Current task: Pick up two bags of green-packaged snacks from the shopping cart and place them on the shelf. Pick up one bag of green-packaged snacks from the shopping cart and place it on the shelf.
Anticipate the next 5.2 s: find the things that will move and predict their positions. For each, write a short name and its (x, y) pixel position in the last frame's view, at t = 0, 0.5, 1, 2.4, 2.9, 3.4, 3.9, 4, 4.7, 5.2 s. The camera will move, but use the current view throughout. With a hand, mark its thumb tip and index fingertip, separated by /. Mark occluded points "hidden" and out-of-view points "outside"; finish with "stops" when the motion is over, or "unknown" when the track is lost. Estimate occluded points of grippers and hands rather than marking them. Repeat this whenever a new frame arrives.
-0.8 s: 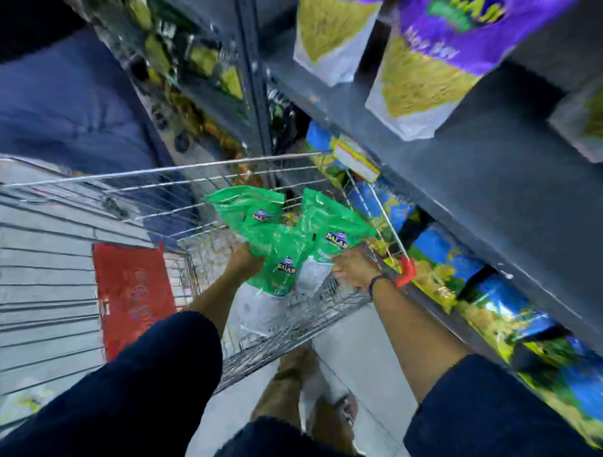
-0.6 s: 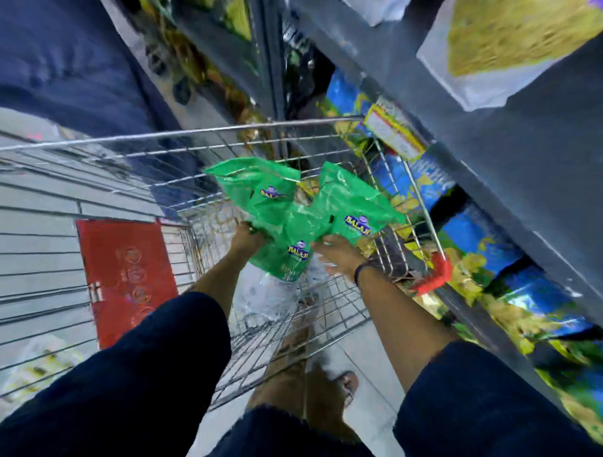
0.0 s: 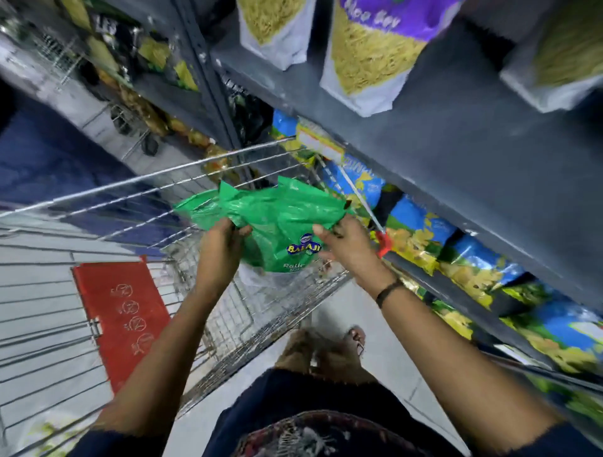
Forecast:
green Balaji Ratlami Sev snack bag: (278, 234) outside outside (586, 76) stops
green Balaji Ratlami Sev snack bag: (313, 196) (313, 196) (313, 196) (306, 227) (297, 223) (479, 214) outside outside outside outside
left hand: (246, 226)/(241, 235) outside outside/(579, 26) (286, 229)/(282, 231) (274, 223)/(274, 223) (408, 216)/(395, 226) outside outside outside outside
right hand: (310, 225)/(319, 222) outside outside (335, 230)/(333, 233) (310, 223)/(311, 220) (521, 231)/(532, 214) outside outside outside outside

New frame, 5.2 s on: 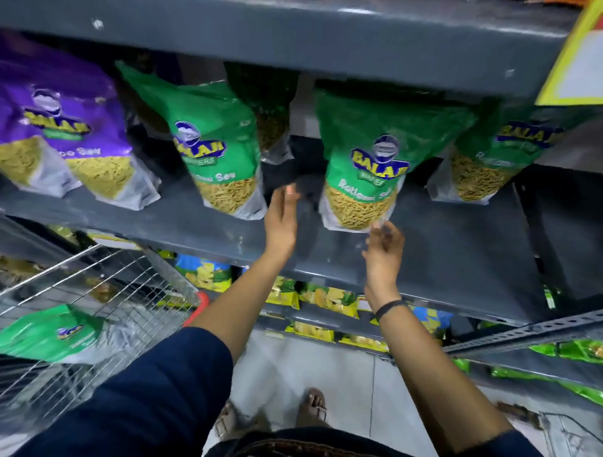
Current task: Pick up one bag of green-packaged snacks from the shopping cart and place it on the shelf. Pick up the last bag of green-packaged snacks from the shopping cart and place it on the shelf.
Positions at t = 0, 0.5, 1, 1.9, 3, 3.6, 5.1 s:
green Balaji Ratlami Sev snack bag: (369, 160) (369, 160) (369, 160) (369, 160) (369, 160) (369, 160) (374, 174)
green Balaji Ratlami Sev snack bag: (66, 336) (66, 336) (73, 334) (193, 300) (495, 199) (505, 195) (522, 197)
left hand: (290, 186)/(298, 185) outside/(19, 388) (23, 356)/(17, 353) (107, 288)/(76, 311) (446, 166)/(429, 165) (462, 194)/(470, 192) (296, 207)/(310, 212)
right hand: (375, 220)/(378, 218) (115, 322)/(116, 315) (72, 327)/(83, 319) (246, 271)/(246, 266) (595, 246)/(593, 238) (535, 242)/(522, 231) (358, 237)/(396, 216)

